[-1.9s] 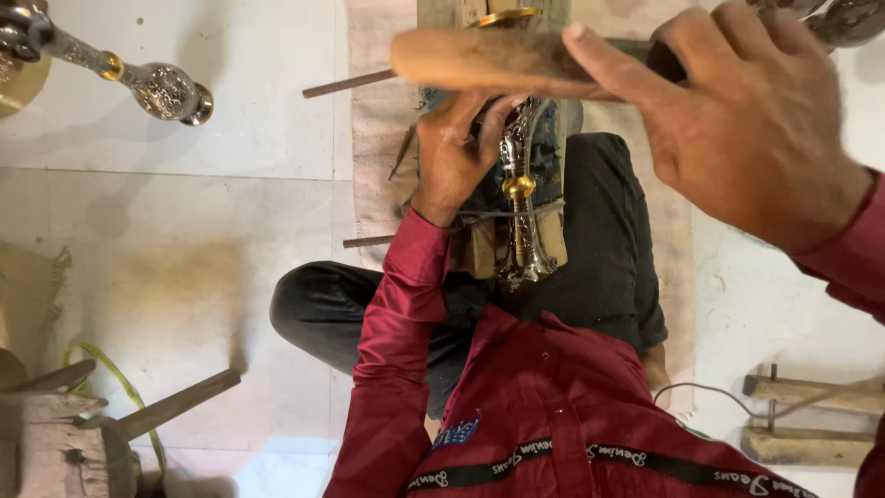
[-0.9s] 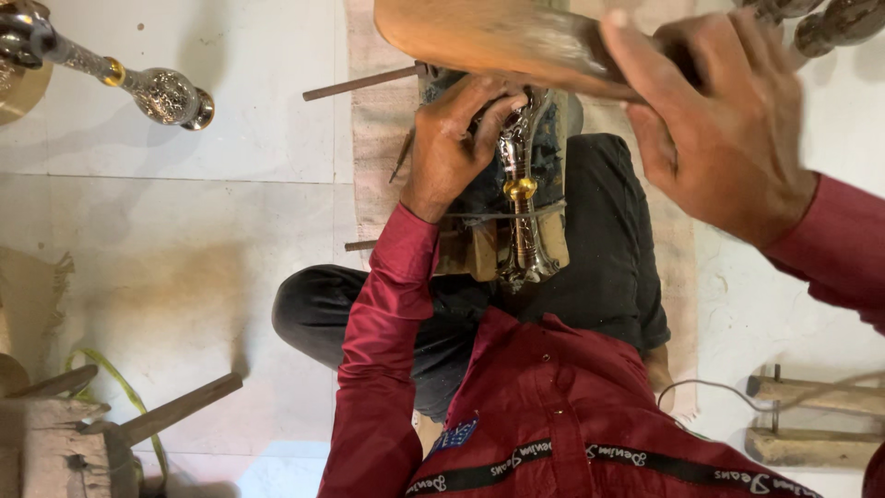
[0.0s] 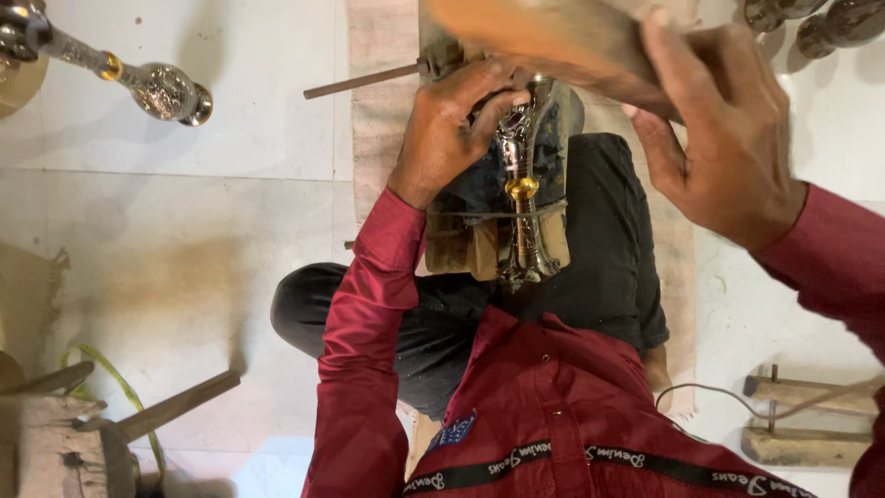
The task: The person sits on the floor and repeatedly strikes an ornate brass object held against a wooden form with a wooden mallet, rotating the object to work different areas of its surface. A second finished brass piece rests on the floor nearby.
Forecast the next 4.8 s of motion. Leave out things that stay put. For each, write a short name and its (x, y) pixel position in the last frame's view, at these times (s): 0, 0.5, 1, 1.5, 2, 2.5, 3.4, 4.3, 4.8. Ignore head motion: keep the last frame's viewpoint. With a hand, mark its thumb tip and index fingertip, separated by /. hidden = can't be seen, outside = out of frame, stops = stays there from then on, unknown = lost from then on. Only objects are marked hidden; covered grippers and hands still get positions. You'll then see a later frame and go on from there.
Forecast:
flat wooden mallet: (606, 53) (620, 67) (602, 116) (652, 109) (659, 137) (693, 145) (671, 203) (686, 243) (659, 244)
small metal engraving chisel: hidden (502, 76) (508, 114) (534, 142) hidden hidden hidden hidden hidden
left hand: (513, 100)/(513, 71) (506, 81)/(511, 59) (496, 129)/(512, 96) (511, 147)/(541, 126) (531, 149)/(551, 142) (553, 152)/(584, 132) (564, 194)/(604, 191) (550, 227)/(602, 227) (539, 238)/(580, 253)
right hand: (664, 95)/(628, 27) (660, 133)/(678, 57) (629, 175)/(645, 114) (689, 177)/(702, 124) (695, 172)/(712, 132) (716, 176)/(735, 137) (730, 224)/(747, 199) (715, 265)/(723, 233) (700, 274)/(702, 244)

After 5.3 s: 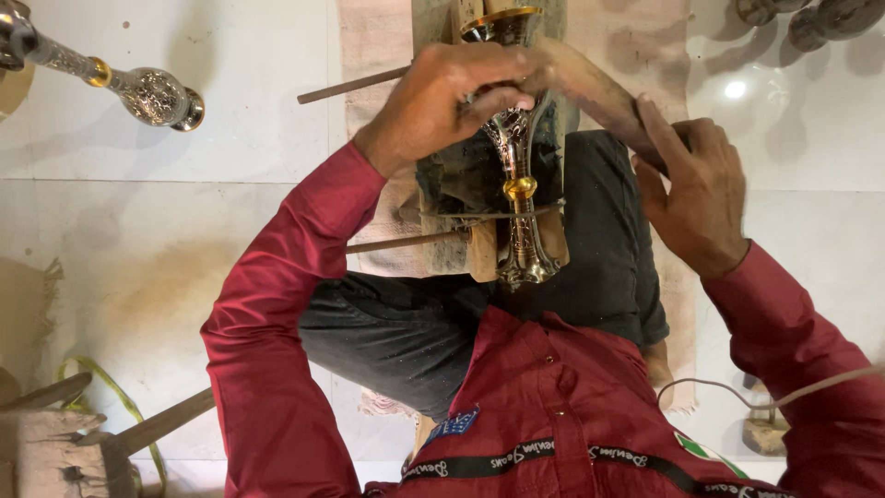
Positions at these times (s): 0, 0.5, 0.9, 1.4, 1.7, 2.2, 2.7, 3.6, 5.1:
flat wooden mallet: (615, 108) (634, 42) (652, 39) (624, 135) (677, 160) (734, 167) (652, 218) (713, 280) (616, 196)
small metal engraving chisel: (530, 84) (512, 27) (496, 43) (485, 130) (487, 159) (501, 186) (502, 220) (506, 257) (452, 215)
left hand: (530, 97)/(546, 66) (495, 50)/(522, 3) (479, 64)/(509, 17) (473, 144)/(491, 116) (479, 174)/(495, 142) (491, 199)/(505, 174) (487, 229)/(516, 202) (485, 267)/(511, 252) (467, 219)/(448, 192)
right hand: (642, 169)/(646, 105) (674, 82)/(668, 21) (676, 90)/(687, 19) (670, 164)/(663, 127) (662, 206)/(708, 149) (679, 222)/(744, 175) (683, 250)/(674, 230) (677, 291)/(690, 275) (675, 225)/(636, 192)

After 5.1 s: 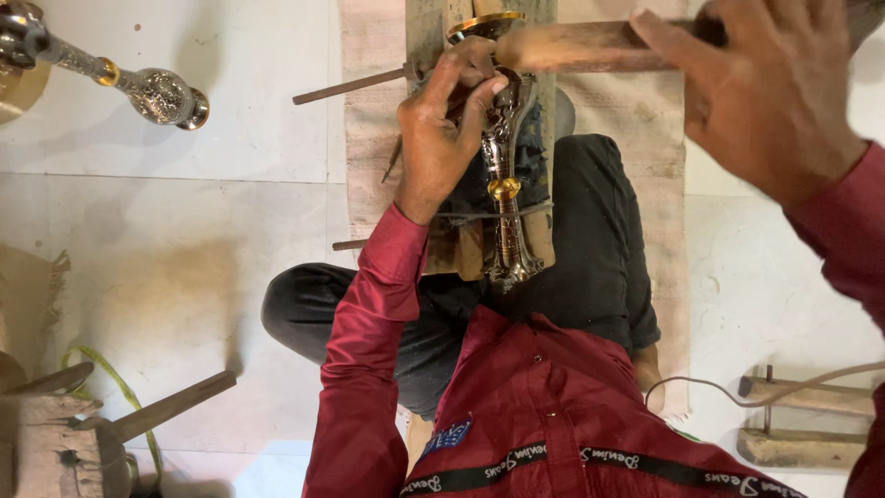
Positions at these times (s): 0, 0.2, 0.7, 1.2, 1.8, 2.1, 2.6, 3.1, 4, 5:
flat wooden mallet: (643, 46) outside outside outside outside outside outside outside outside outside
small metal engraving chisel: (484, 75) (477, 69) (475, 49) (464, 20) (448, 24) (452, 28) (453, 16) (453, 3) outside outside
left hand: (497, 85)/(483, 42) (498, 78)/(484, 38) (488, 59)/(474, 13) (481, 29)/outside (461, 36)/(442, 25) (464, 31)/(442, 21) (470, 36)/(447, 12) outside outside outside
right hand: (698, 77)/(664, 29) (704, 36)/(688, 1) (679, 4)/outside outside outside outside outside outside outside outside

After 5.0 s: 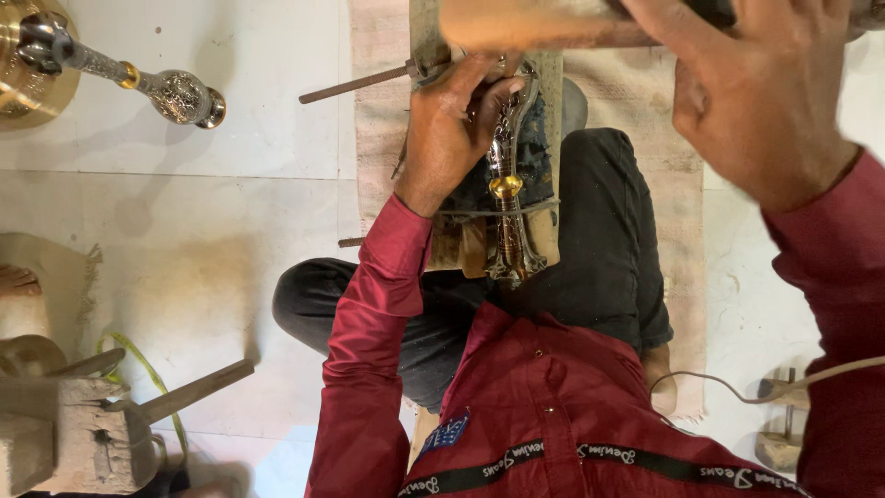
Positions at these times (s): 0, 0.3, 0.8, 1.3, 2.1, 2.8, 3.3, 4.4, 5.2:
flat wooden mallet: (615, 21) (621, 7) outside (588, 58) (668, 6) (633, 60) (718, 6) (690, 24) (620, 41)
small metal engraving chisel: (503, 71) (501, 61) (498, 46) (543, 7) (563, 9) outside (553, 16) (540, 49) (522, 65)
left hand: (510, 87)/(510, 48) (508, 77)/(505, 23) (506, 63)/(500, 12) (529, 40)/outside (540, 35)/outside (552, 34)/outside (540, 49)/outside (510, 71)/(553, 17) (506, 84)/(532, 37)
right hand: (721, 44)/(656, 6) (712, 51)/outside (704, 29)/outside (618, 123)/(619, 58) (704, 64)/outside (659, 113)/(648, 47) (670, 71)/(715, 11) (682, 71)/(734, 4) (672, 73)/(658, 25)

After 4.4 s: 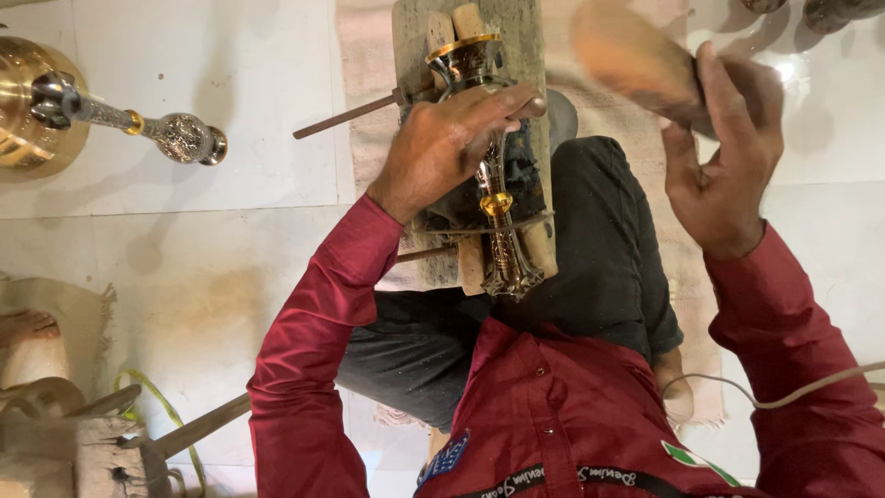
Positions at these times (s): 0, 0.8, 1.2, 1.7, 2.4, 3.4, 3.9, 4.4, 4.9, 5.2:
flat wooden mallet: (671, 80) (601, 100) (650, 100) (592, 146) (697, 122) (580, 144) (696, 133) (674, 161) (624, 177) (636, 160)
small metal engraving chisel: (523, 111) (509, 119) (532, 108) (554, 117) (556, 126) (540, 116) (545, 137) (551, 158) (554, 154) (559, 141)
left hand: (495, 130)/(531, 84) (494, 137)/(516, 94) (521, 128)/(550, 86) (513, 126)/(574, 98) (514, 128)/(582, 99) (510, 122)/(565, 89) (511, 146)/(563, 123) (518, 160)/(573, 144) (516, 155)/(579, 138) (520, 142)/(571, 129)
right hand: (669, 121)/(713, 64) (658, 127)/(637, 88) (639, 155)/(645, 132) (609, 186)/(605, 129) (645, 166)/(689, 113) (590, 192)/(598, 137) (634, 181)/(683, 144) (629, 204)/(661, 173) (632, 214)/(647, 174) (642, 212)/(662, 162)

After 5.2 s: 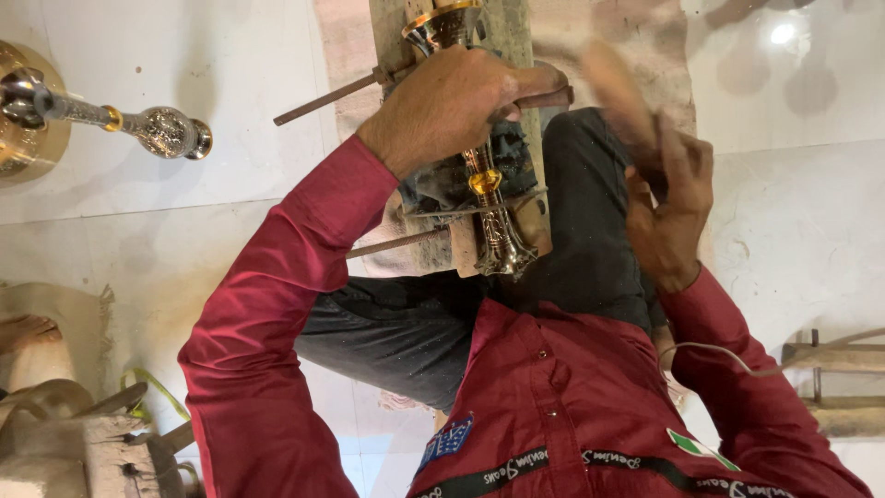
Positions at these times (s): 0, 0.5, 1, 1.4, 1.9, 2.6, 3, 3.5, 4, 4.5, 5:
flat wooden mallet: (632, 118) (640, 109) (577, 75) (568, 51) (494, 111) (594, 43) (562, 62) (557, 18) (513, 66) (521, 64) (539, 74)
small metal engraving chisel: (542, 98) (474, 65) (442, 143) (448, 151) (454, 138) (463, 120) (472, 120) (461, 116) (469, 131) (480, 132) (502, 130)
left hand: (499, 103)/(555, 81) (488, 84)/(499, 22) (461, 139)/(427, 129) (465, 137)/(437, 131) (470, 139)/(454, 131) (479, 126)/(473, 113) (482, 132)/(472, 87) (464, 136)/(454, 91) (468, 151)/(462, 114) (480, 154)/(476, 116) (489, 155)/(495, 105)
right hand: (641, 178)/(661, 116) (623, 171)/(651, 114) (627, 92)/(584, 63) (623, 60)/(574, 43) (551, 112)/(474, 98) (645, 75)/(610, 16) (617, 113)/(594, 39) (559, 63)/(567, 8) (561, 80)/(552, 36) (561, 89)/(551, 33) (594, 82)/(589, 55)

